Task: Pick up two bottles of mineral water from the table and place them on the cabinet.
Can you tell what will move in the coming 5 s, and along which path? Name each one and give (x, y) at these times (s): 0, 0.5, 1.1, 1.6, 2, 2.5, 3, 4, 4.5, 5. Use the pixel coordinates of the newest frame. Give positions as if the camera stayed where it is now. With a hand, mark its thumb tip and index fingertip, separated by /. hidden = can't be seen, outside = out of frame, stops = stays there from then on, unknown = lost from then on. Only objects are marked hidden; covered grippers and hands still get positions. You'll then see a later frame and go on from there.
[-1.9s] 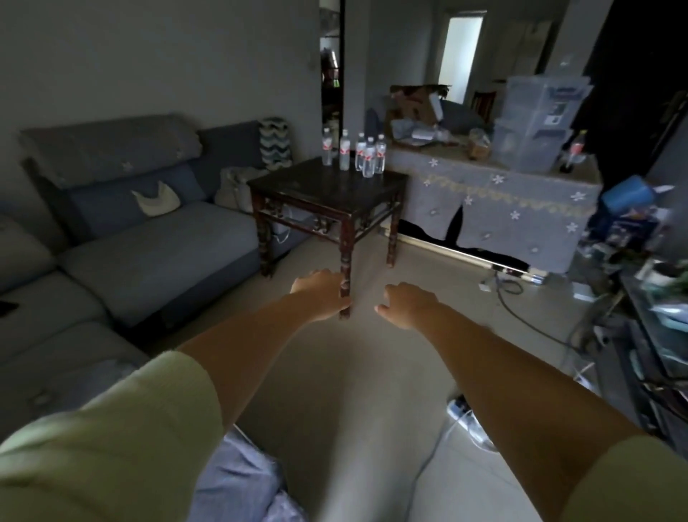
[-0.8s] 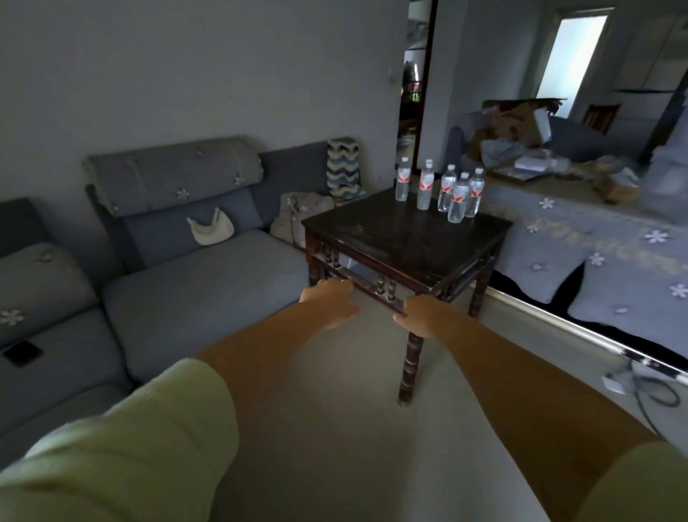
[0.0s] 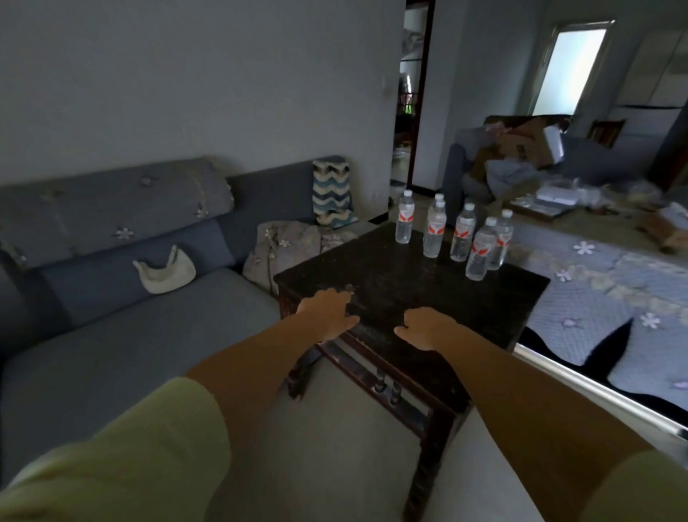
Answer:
clear water bottle with red label: (434, 230) (434, 230) (434, 230) (434, 230) (436, 228) (432, 237) (421, 242) (468, 339) outside outside
clear water bottle with red label: (482, 250) (482, 250) (482, 250) (482, 250) (484, 248) (477, 255) (460, 259) (458, 419) outside outside
left hand: (358, 316)/(346, 297) (385, 269)/(377, 260) (420, 245)/(418, 240) (438, 240)/(421, 232) (444, 236)/(433, 227) (440, 243)/(430, 234) (426, 248)/(424, 241) (452, 352)/(482, 345) outside outside
right hand: (395, 326)/(408, 321) (413, 282)/(424, 282) (444, 258)/(450, 267) (465, 255)/(495, 254) (467, 250)/(489, 249) (462, 254)/(482, 257) (446, 258)/(468, 261) (448, 393)/(472, 439) outside outside

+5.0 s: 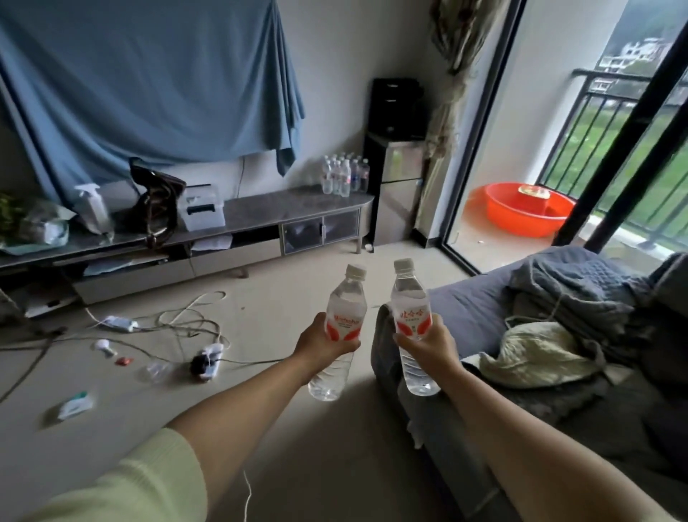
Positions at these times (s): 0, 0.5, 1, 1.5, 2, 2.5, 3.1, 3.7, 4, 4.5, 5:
clear water bottle with red label: (342, 332) (330, 257) (334, 218) (338, 191) (327, 168) (322, 158) (320, 167) (320, 179) (323, 180) stops
clear water bottle with red label: (414, 326) (389, 253) (380, 208) (376, 180) (361, 158) (349, 150) (340, 161) (336, 179) stops
left hand: (362, 342)/(342, 322) (344, 260)/(332, 254) (347, 215)/(333, 211) (350, 185)/(338, 186) (335, 163)/(328, 163) (329, 153)/(322, 152) (326, 162)/(319, 160) (325, 173)/(320, 172) (326, 176)/(323, 171) (324, 180)/(317, 178) (332, 156)/(328, 154)
right hand: (395, 335)/(416, 321) (372, 262)/(390, 254) (369, 213)/(381, 208) (367, 184)/(377, 180) (353, 163)/(358, 161) (343, 153)/(351, 151) (333, 162)/(342, 162) (328, 180)/(339, 180) (328, 183)/(340, 184) (328, 183)/(341, 183) (339, 163)/(340, 168)

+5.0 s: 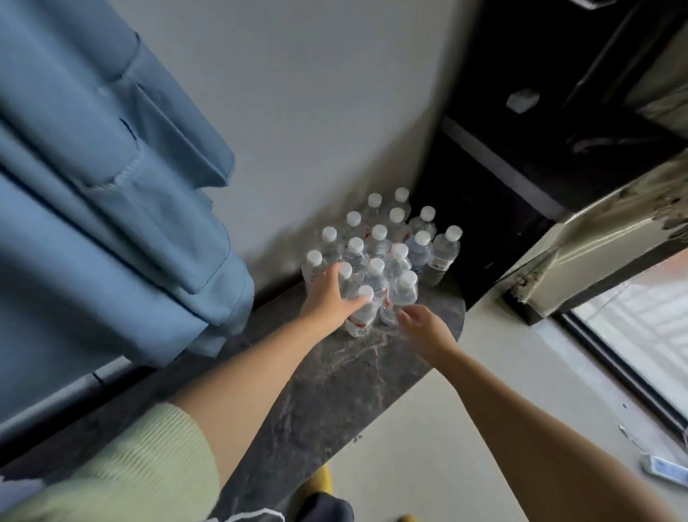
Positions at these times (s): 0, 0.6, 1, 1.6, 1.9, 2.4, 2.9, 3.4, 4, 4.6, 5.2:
left hand: (369, 295)/(343, 263) (454, 270)/(419, 232) (464, 279)/(413, 239) (78, 417)/(21, 389) outside unknown
right hand: (395, 311)/(397, 316) (508, 262)/(517, 263) (525, 280)/(529, 263) (195, 355)/(196, 282) outside unknown

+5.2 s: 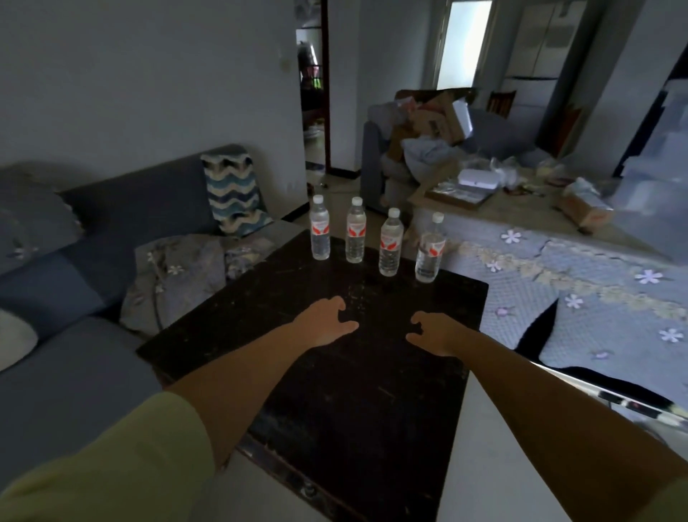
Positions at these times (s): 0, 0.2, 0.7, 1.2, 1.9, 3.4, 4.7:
clear water bottle with red label: (390, 244) (390, 244) (390, 244) (394, 244) (381, 272) outside hidden
clear water bottle with red label: (430, 250) (430, 250) (430, 250) (435, 250) (431, 273) outside hidden
left hand: (357, 323)/(341, 309) (368, 306)/(355, 294) (387, 266)/(375, 253) (401, 256)/(390, 240) (392, 276)/(382, 269) outside unknown
right hand: (406, 333)/(414, 315) (415, 314)/(423, 302) (422, 270)/(440, 269) (417, 254)/(441, 253) (416, 282)/(439, 276) outside unknown

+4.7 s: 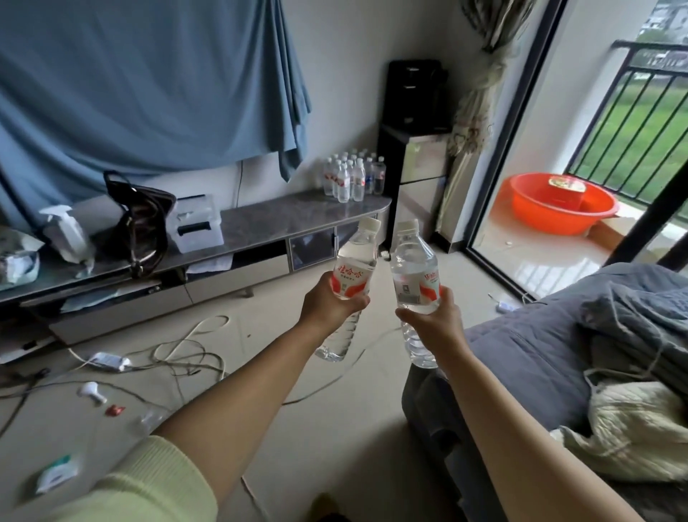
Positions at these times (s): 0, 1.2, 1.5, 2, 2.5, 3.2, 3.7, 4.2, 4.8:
clear water bottle with red label: (349, 286) (363, 169) (363, 157) (359, 146) (371, 152) (374, 180) stops
clear water bottle with red label: (417, 292) (400, 144) (395, 137) (388, 119) (396, 115) (383, 147) stops
left hand: (370, 295)/(351, 280) (373, 174)/(363, 171) (376, 159)/(365, 161) (367, 146)/(358, 148) (378, 153)/(370, 153) (381, 179)/(371, 180) (379, 181)/(365, 185) (382, 186)/(369, 185) (376, 156)/(370, 156)
right hand: (396, 311)/(424, 290) (392, 171)/(404, 165) (389, 162)/(400, 157) (384, 148)/(396, 145) (392, 149)/(400, 146) (380, 180)/(387, 177) (378, 186)/(386, 182) (383, 188)/(393, 187) (385, 161)/(384, 161)

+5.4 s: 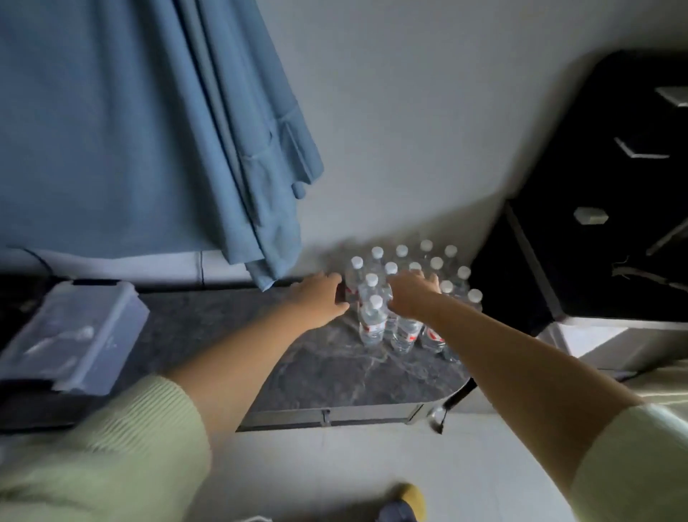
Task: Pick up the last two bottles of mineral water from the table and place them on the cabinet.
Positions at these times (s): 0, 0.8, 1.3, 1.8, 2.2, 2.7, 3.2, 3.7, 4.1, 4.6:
left hand: (348, 301)/(338, 281) outside unknown
right hand: (394, 300)/(391, 283) (33, 442)/(20, 424) outside unknown

